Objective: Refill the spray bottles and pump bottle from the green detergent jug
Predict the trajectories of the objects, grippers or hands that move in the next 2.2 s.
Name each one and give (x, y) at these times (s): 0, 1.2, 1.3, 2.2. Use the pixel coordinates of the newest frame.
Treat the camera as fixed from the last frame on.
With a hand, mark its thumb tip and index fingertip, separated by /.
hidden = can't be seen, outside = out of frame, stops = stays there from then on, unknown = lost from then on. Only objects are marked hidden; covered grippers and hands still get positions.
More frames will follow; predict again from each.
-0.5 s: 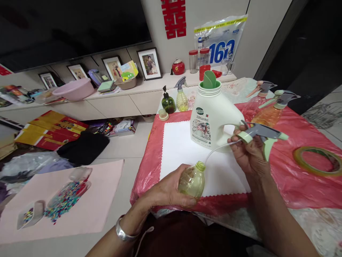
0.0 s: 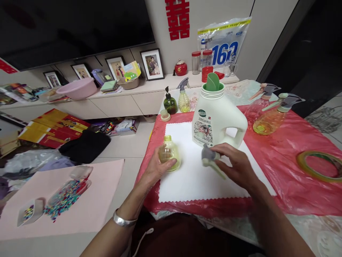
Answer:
round translucent yellow spray bottle: (169, 154) (181, 143) stops
grey and pale green trigger spray head: (210, 156) (191, 161) stops
left hand: (176, 159)/(167, 147) (187, 149)/(174, 134) stops
right hand: (214, 161)/(211, 151) (243, 140)/(254, 127) (236, 140)/(247, 126) (235, 129)/(241, 128)

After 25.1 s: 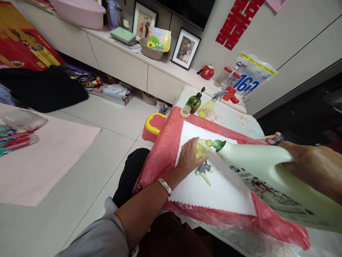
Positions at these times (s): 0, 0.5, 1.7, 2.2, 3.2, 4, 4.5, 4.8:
pale green detergent jug: (271, 179) (271, 179) (271, 179) (271, 179) (264, 149) (241, 143) (251, 144) (251, 144)
right hand: (286, 167)/(273, 158) (286, 167)/(273, 158) (286, 167)/(273, 158) (285, 165)/(273, 159) (287, 151)/(287, 152) (249, 153)/(252, 149) (215, 175)/(207, 170) (212, 172)/(209, 171)

